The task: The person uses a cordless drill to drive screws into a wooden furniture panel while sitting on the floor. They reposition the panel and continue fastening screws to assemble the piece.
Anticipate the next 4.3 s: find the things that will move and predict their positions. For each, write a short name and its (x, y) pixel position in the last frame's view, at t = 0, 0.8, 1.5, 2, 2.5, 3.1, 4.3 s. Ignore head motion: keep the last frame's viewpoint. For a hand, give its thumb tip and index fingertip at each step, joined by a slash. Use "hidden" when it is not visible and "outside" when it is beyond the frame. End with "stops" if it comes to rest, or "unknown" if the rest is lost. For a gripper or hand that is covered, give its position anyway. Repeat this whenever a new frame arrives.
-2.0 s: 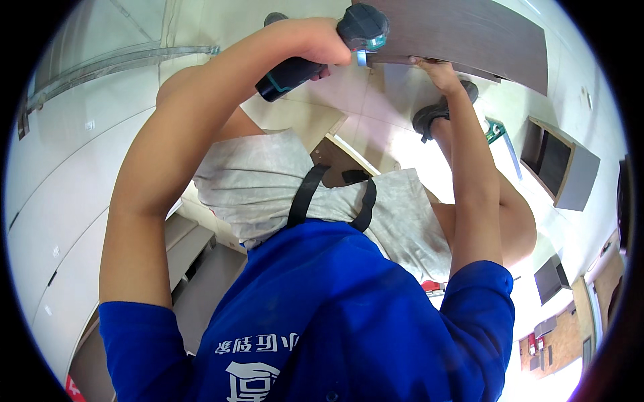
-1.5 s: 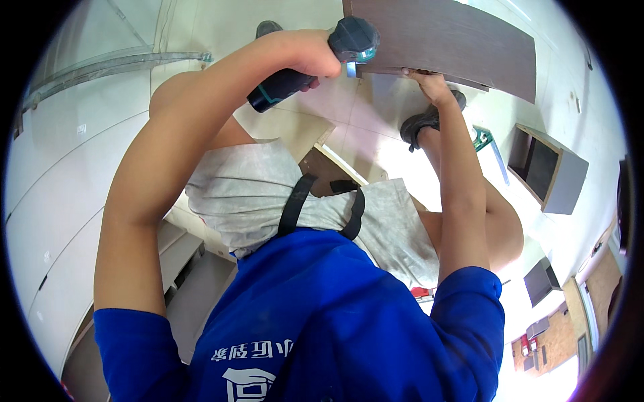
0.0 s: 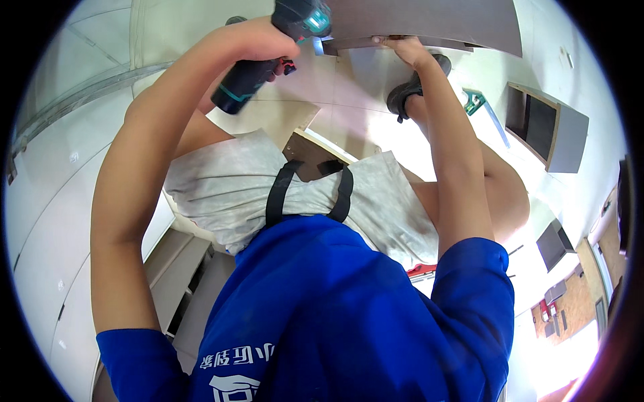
teal and black cordless drill: (274, 42) (280, 44) (287, 43) (279, 33) (271, 30) stops
brown wooden furniture panel: (423, 18) (415, 15) (419, 6) (391, 12) (348, 2) (346, 0) outside
left hand: (294, 55)/(291, 58) (294, 57)/(293, 58) (301, 56)/(299, 55) (291, 50)/(299, 41) (275, 53)/(282, 47) (274, 52)/(279, 46) (279, 52)/(287, 44)
right hand: (373, 41)/(376, 31) (372, 40)/(374, 28) (376, 42)/(379, 30) (368, 37)/(393, 26) (356, 28)/(350, 39) (311, 40)/(330, 44) (312, 36)/(342, 39)

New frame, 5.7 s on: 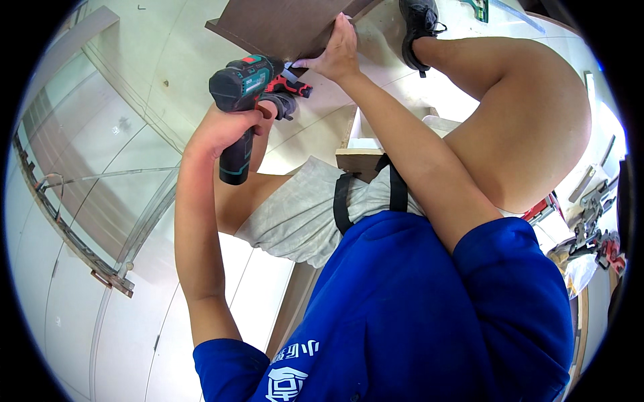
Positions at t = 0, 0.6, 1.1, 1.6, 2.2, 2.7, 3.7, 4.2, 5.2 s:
brown wooden furniture panel: (287, 22) (287, 21) (285, 21) (285, 22) (286, 22) (285, 23) (299, 10) (296, 17) (293, 24)
left hand: (259, 117)/(266, 103) (261, 116)/(266, 103) (263, 116)/(269, 104) (263, 115)/(265, 106) (262, 115)/(266, 106) (258, 113)/(261, 105) (264, 110)/(263, 105) (268, 105)/(268, 97) (260, 100)/(260, 98)

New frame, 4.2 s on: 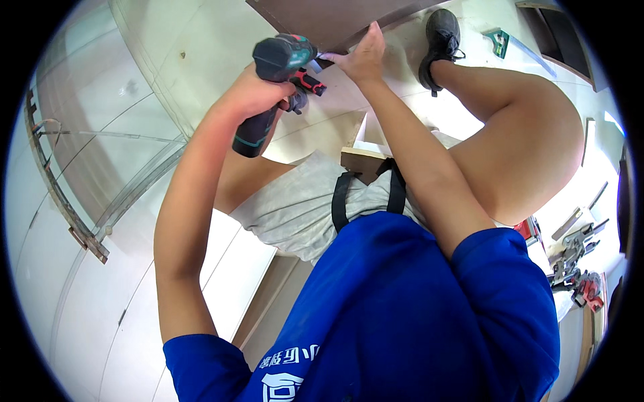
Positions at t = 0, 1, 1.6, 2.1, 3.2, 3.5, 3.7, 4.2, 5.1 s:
teal and black cordless drill: (276, 78) (263, 73) (269, 75) (267, 83) (268, 82) (273, 84) (266, 79) (275, 74) (292, 81)
brown wooden furniture panel: (332, 16) (337, 20) (343, 6) (343, 2) (338, 6) (337, 6) (338, 6) (331, 21) outside
right hand: (324, 57)/(374, 22) (322, 55)/(373, 20) (345, 23)/(360, 16) (350, 10)/(363, 9) (352, 8)/(364, 7) (352, 7)/(362, 7) (352, 7)/(362, 8) (358, 6)/(364, 4) (363, 7)/(368, 4)

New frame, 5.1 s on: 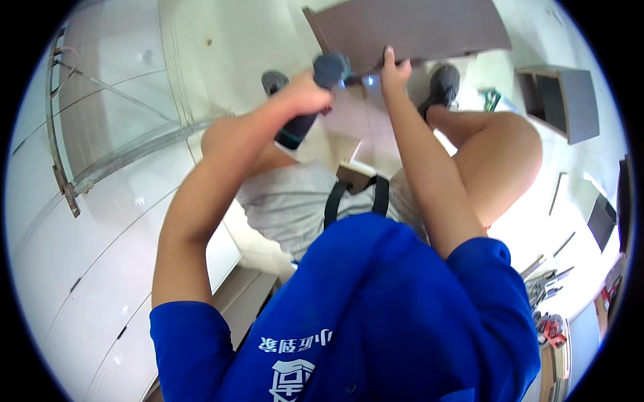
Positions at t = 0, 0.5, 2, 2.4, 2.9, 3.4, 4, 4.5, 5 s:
teal and black cordless drill: (318, 92) (242, 46) (297, 63) (321, 68) (303, 82) (320, 69) stops
brown wooden furniture panel: (411, 30) (342, 21) (397, 22) (394, 17) (392, 23) (402, 30) (407, 36) (405, 34) (399, 26)
left hand: (327, 100)/(327, 89) (248, 31)/(246, 31) (293, 72)/(278, 50) (314, 73)/(314, 51) (326, 69)/(326, 63) (317, 40)/(302, 32) unknown
right hand: (387, 49)/(392, 48) (378, 93)/(383, 90) (410, 57)/(411, 63) (409, 72)/(408, 70) (396, 75)/(407, 76) (397, 70)/(399, 65) (393, 65)/(395, 63) (393, 66)/(396, 64) (403, 70)/(407, 60)

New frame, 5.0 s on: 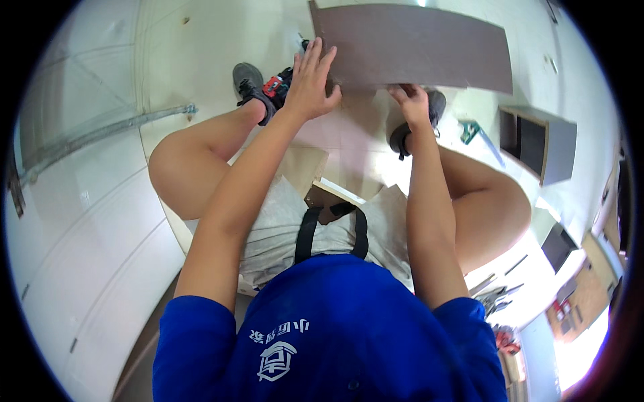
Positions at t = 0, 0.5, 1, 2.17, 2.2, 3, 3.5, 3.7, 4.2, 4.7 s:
brown wooden furniture panel: (415, 48) (420, 42) (421, 43) (429, 42) stops
small clear plastic bag of screws: hidden hidden hidden hidden hidden (383, 219) (380, 210) (377, 205) hidden hidden
left hand: (337, 82)/(337, 46) (335, 92)/(322, 72) (346, 96)/(326, 79) (168, 114)/(170, 106) (163, 116)/(166, 110) (140, 124)/(147, 124) (139, 120)/(145, 123) (162, 105)/(159, 98) (282, 89)/(275, 80) (289, 96)/(279, 87)
right hand: (393, 90)/(399, 80) (397, 83)/(398, 78) (396, 86)/(397, 78) (426, 237)/(429, 228) (418, 238)/(420, 229) (384, 235)/(384, 237) (381, 217)/(381, 216) (383, 213)/(382, 213) (393, 234)/(392, 235) (408, 242)/(407, 242)

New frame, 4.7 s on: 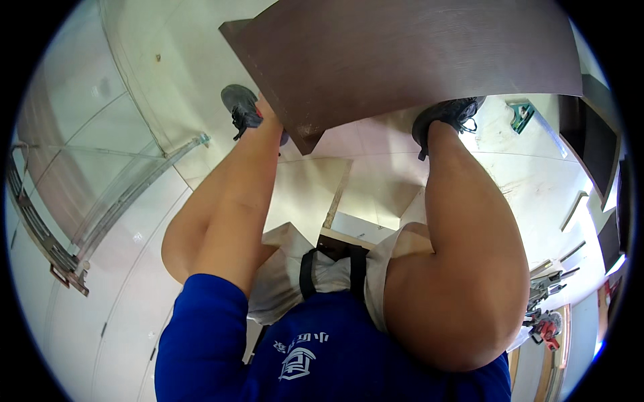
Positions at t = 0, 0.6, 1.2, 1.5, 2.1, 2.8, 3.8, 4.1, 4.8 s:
teal and black cordless drill: hidden (190, 130) (247, 338) (277, 354) (284, 365) (317, 353) (290, 329) (231, 297) (239, 222)
brown wooden furniture panel: (402, 52) (402, 52) (402, 52) (402, 52) (402, 52) (402, 52) (402, 52) (402, 52) (426, 14)
small metal screw: hidden hidden hidden (356, 363) (357, 371) (374, 330) (287, 217) (247, 158) (294, 91)
left hand: (295, 104)/(283, 95) (212, 132)/(201, 129) (285, 309)/(297, 300) (309, 335)/(312, 331) (315, 348)/(324, 346) (340, 329)/(326, 324) (328, 295)/(306, 296) (269, 242)/(265, 236) (276, 193)/(263, 176)
right hand: (453, 233)/(453, 232) (473, 222)/(474, 219) outside/(492, 400) (358, 374)/(370, 370) (362, 383)/(371, 380) (383, 347)/(385, 322) (361, 294)/(367, 238) (405, 102)/(421, 79) (393, 85)/(392, 77)

